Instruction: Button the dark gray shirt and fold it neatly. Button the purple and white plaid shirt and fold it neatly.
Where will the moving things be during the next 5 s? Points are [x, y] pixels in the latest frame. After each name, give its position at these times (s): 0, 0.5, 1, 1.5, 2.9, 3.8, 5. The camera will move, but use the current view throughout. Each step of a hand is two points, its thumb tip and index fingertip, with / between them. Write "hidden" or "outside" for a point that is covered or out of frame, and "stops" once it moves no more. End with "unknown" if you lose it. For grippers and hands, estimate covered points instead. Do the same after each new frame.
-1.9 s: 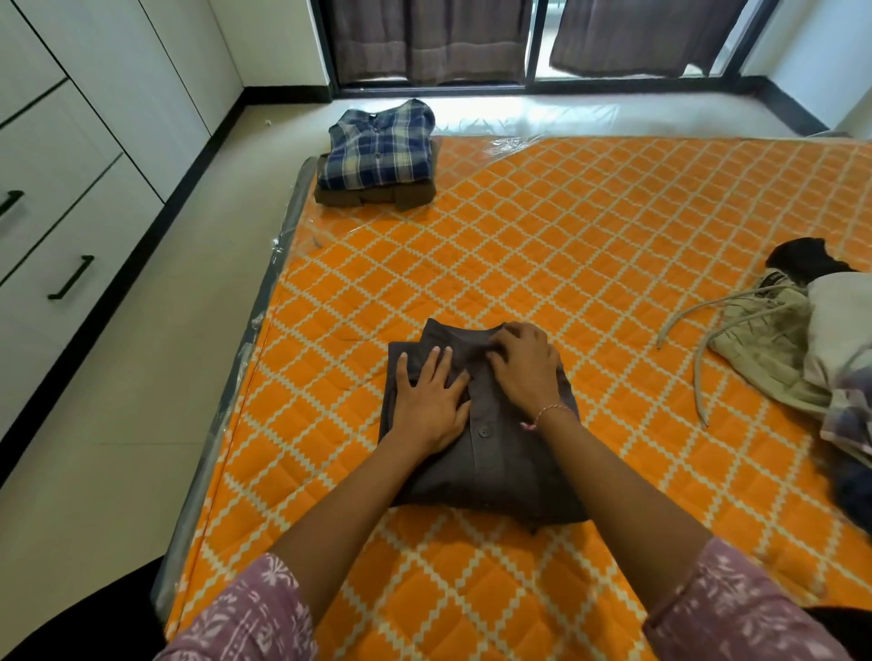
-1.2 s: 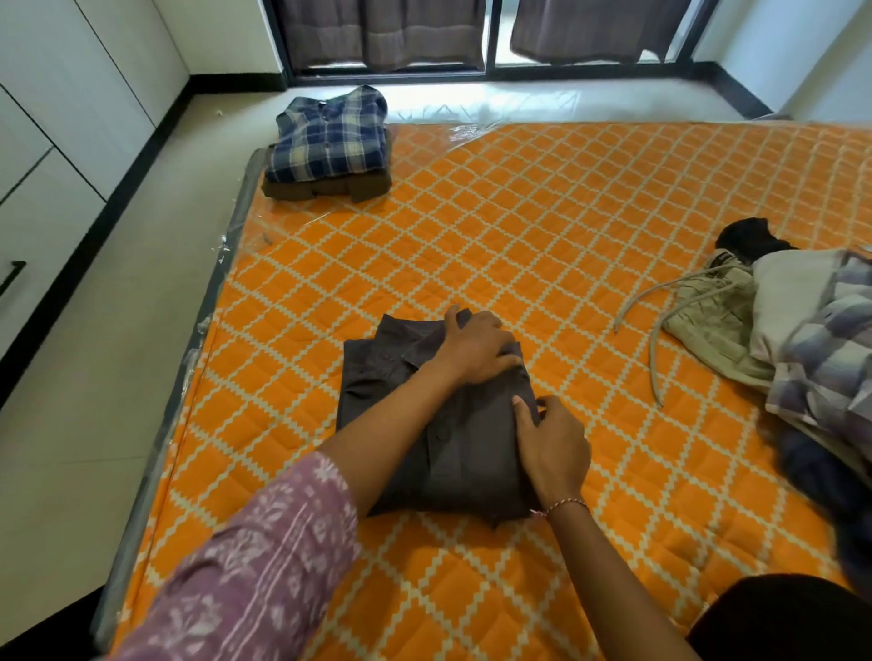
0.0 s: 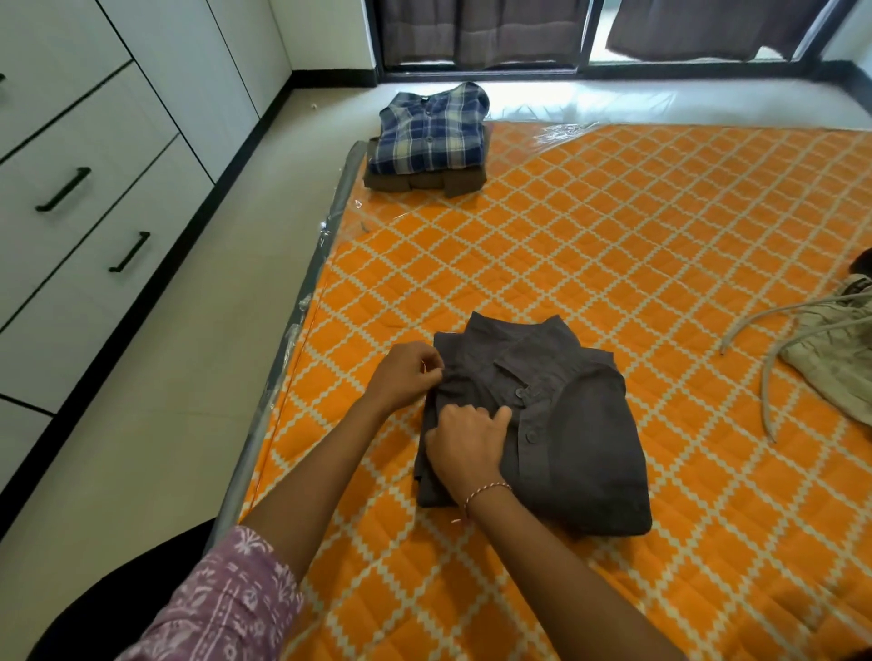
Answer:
dark gray shirt: [531, 428] [530, 424] [529, 427] [529, 423] [431, 122] [425, 112] [425, 112]
left hand: [436, 369]/[437, 373] [428, 334]/[424, 347] [453, 403]/[423, 409] [476, 413]/[458, 391] [370, 129]/[353, 112] [624, 305]/[603, 251] outside
right hand: [439, 415]/[446, 430] [435, 399]/[444, 416] [597, 372]/[604, 397] [579, 420]/[578, 422] [477, 113]/[493, 113] [720, 383]/[731, 345] outside

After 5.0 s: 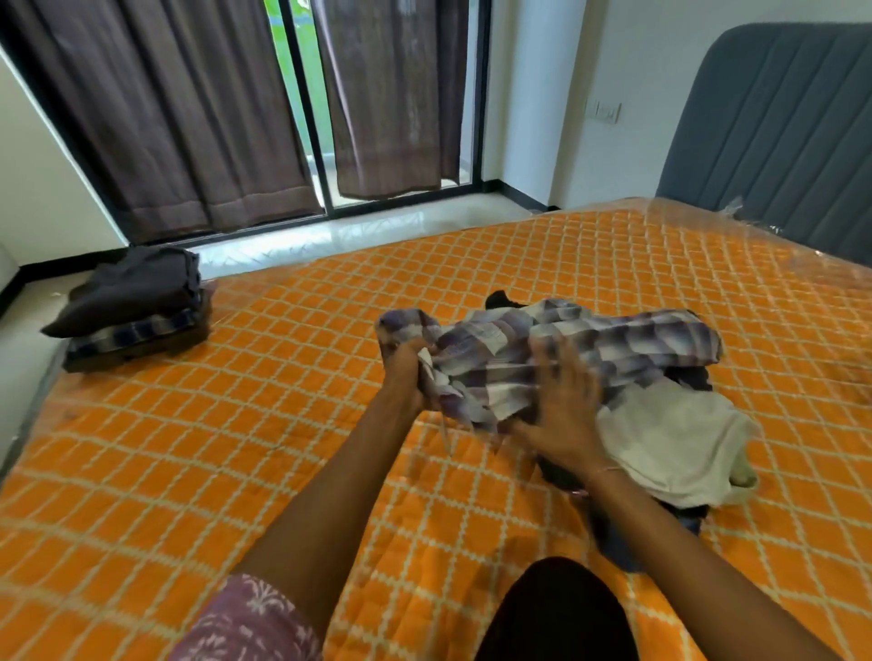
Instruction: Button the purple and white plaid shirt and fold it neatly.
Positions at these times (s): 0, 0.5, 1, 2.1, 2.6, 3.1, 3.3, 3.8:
purple and white plaid shirt: [525, 361] [343, 403] [101, 606] outside outside [22, 583] [113, 524] outside
left hand: [422, 347]/[438, 346] [225, 360]/[249, 369] [32, 459]/[19, 477] outside outside outside [17, 382]/[26, 420] outside
right hand: [510, 413]/[543, 344] [428, 331]/[426, 334] [96, 451]/[107, 439] outside [47, 244]/[17, 244] outside/[36, 241] [143, 182]/[111, 186] outside/[117, 9]

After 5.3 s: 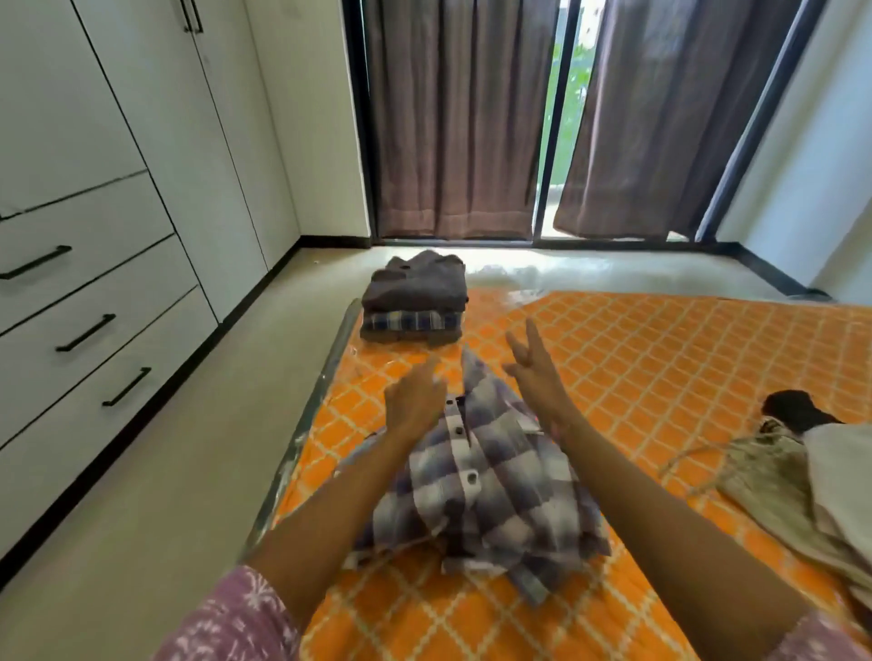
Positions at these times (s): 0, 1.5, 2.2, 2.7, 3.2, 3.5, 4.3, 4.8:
purple and white plaid shirt: [477, 484] outside outside outside outside outside outside outside
left hand: [447, 374]/[439, 357] [455, 610]/[456, 608] outside outside outside outside [470, 645]/[462, 641] [486, 639]/[489, 645]
right hand: [504, 369]/[524, 322] [499, 651]/outside [502, 650]/outside outside outside outside [480, 650]/[480, 656] [500, 645]/outside

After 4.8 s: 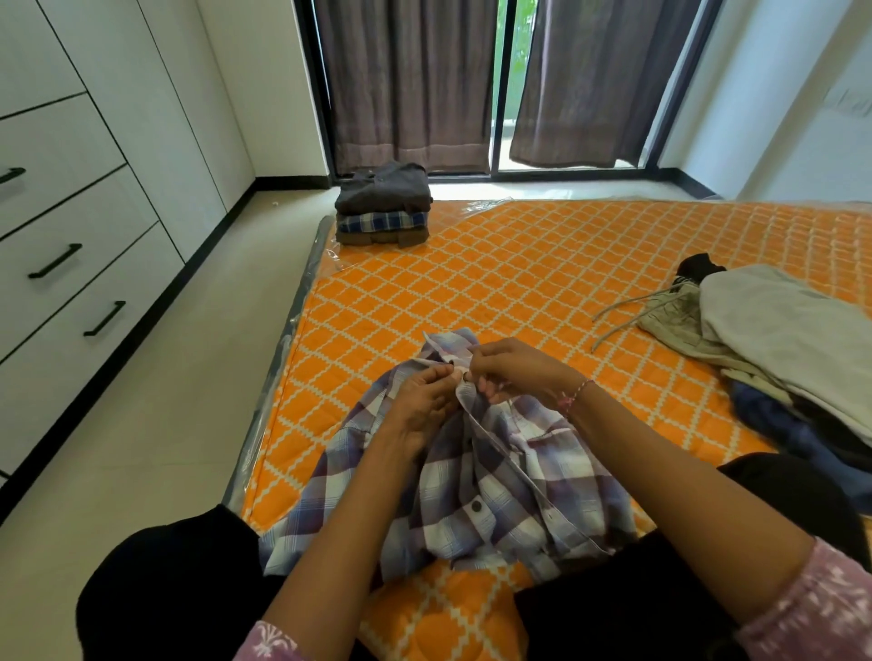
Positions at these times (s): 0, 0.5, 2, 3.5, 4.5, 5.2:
left hand: [461, 376]/[463, 371] [432, 434]/[436, 404] [447, 416]/[451, 413] [467, 412]/[464, 408] [464, 394]/[470, 404] [454, 405]/[457, 425]
right hand: [471, 374]/[475, 382] [470, 365]/[479, 373] [459, 419]/[455, 423] [480, 409]/[475, 411] [475, 393]/[472, 391] [470, 422]/[477, 412]

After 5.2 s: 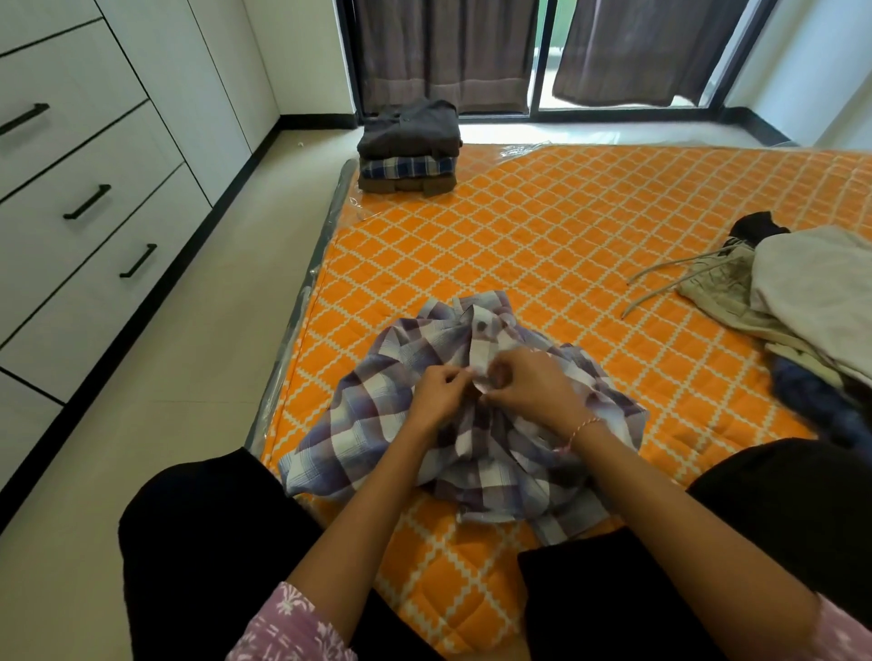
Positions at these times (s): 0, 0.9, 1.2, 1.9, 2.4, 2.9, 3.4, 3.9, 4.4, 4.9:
purple and white plaid shirt: [470, 416] [483, 419] [482, 420] [483, 419] [485, 419] [481, 359] [477, 390] [479, 403] [483, 410] [485, 395]
left hand: [470, 370]/[472, 390] [493, 412]/[485, 405] [484, 404]/[488, 399] [486, 389]/[491, 392] [501, 369]/[508, 366] [461, 211]/[460, 207] [468, 255]/[468, 257] [469, 287]/[479, 295] [488, 291]/[498, 306] [514, 326]/[493, 315]
right hand: [486, 388]/[494, 378] [513, 413]/[518, 417] [506, 407]/[503, 415] [503, 390]/[492, 387] [505, 367]/[503, 369] [466, 213]/[459, 212] [480, 259]/[480, 262] [486, 287]/[481, 288] [502, 285]/[510, 305] [521, 253]/[518, 264]

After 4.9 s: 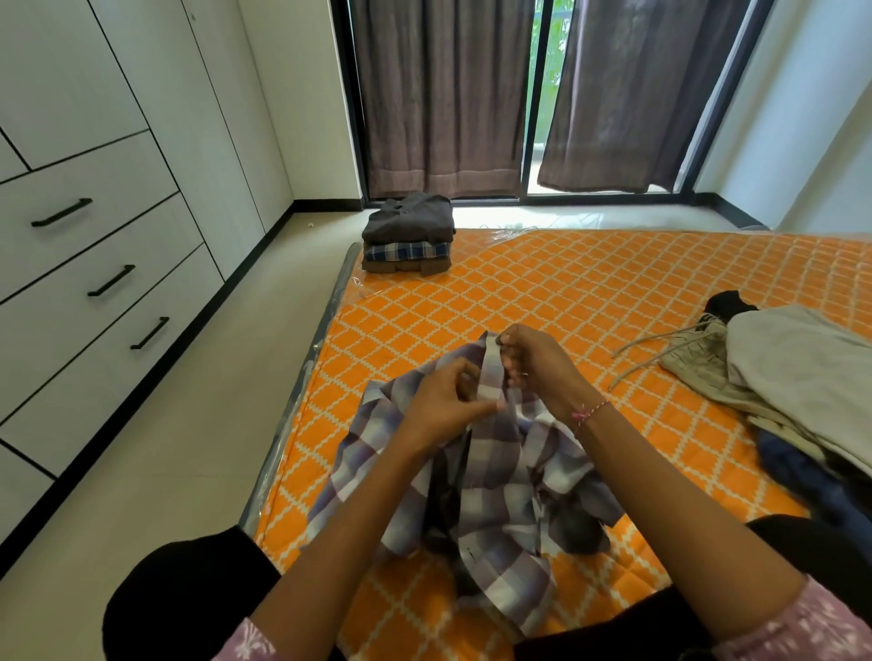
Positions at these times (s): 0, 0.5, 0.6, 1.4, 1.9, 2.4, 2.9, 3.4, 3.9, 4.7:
purple and white plaid shirt: [474, 470] [470, 469] [470, 470] [471, 469] [472, 470] [442, 462] [444, 448] [445, 452] [448, 438] [455, 458]
left hand: [500, 403]/[481, 392] [474, 408]/[479, 398] [473, 411]/[484, 396] [454, 398]/[471, 391] [431, 397]/[449, 386] [401, 365]/[403, 367] [398, 345]/[408, 332] [400, 347]/[398, 332] [399, 378]/[414, 383] [439, 367]/[438, 371]
right hand: [503, 336]/[501, 347] [467, 396]/[489, 417] [469, 392]/[485, 413] [497, 396]/[496, 412] [489, 392]/[485, 406] [446, 362]/[444, 375] [432, 355]/[430, 365] [429, 364]/[424, 368] [456, 341]/[449, 341] [462, 349]/[466, 367]

